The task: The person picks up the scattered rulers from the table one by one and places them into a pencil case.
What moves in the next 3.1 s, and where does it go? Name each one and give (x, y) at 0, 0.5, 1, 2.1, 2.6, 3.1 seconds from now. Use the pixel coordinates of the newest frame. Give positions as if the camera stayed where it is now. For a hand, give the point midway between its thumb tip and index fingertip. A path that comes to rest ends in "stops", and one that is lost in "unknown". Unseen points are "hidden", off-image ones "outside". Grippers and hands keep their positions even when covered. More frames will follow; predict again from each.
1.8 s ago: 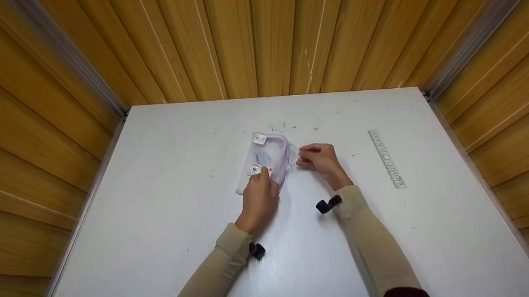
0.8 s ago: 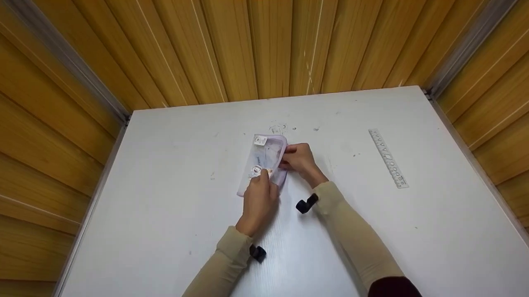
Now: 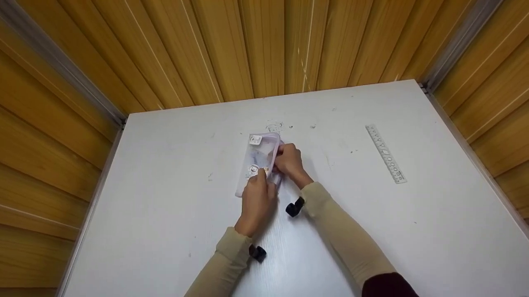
right hand: (277, 161) (276, 161) (276, 161) (277, 160) (280, 157) (287, 153)

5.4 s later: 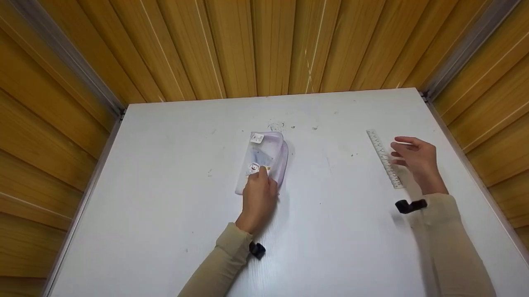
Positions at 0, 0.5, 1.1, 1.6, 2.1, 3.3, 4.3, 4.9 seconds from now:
clear straight ruler: (384, 158) (384, 158) (384, 158) (385, 158) (386, 158) (387, 159) (376, 152) (357, 143)
right hand: (398, 144) (397, 149) (392, 155) (390, 157) (391, 158) (393, 157) (383, 149) (363, 142)

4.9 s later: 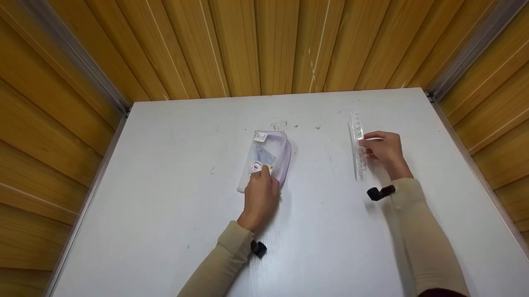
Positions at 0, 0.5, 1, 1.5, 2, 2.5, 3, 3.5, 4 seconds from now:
clear straight ruler: (360, 143) (344, 136) (326, 137) (310, 139) (293, 142) (282, 148) (273, 154) (267, 158) (265, 158)
right hand: (366, 141) (350, 138) (333, 137) (317, 139) (301, 142) (289, 148) (284, 157) (278, 162) (274, 161)

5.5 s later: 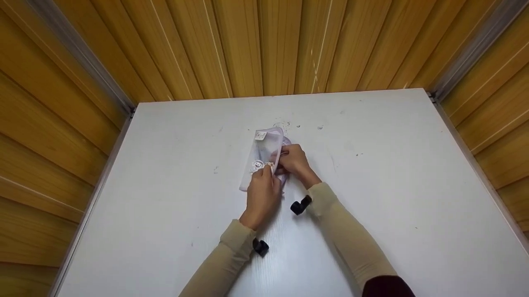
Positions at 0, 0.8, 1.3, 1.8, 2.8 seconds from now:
right hand: (278, 160) (281, 160) (284, 158) (292, 156) (302, 155)

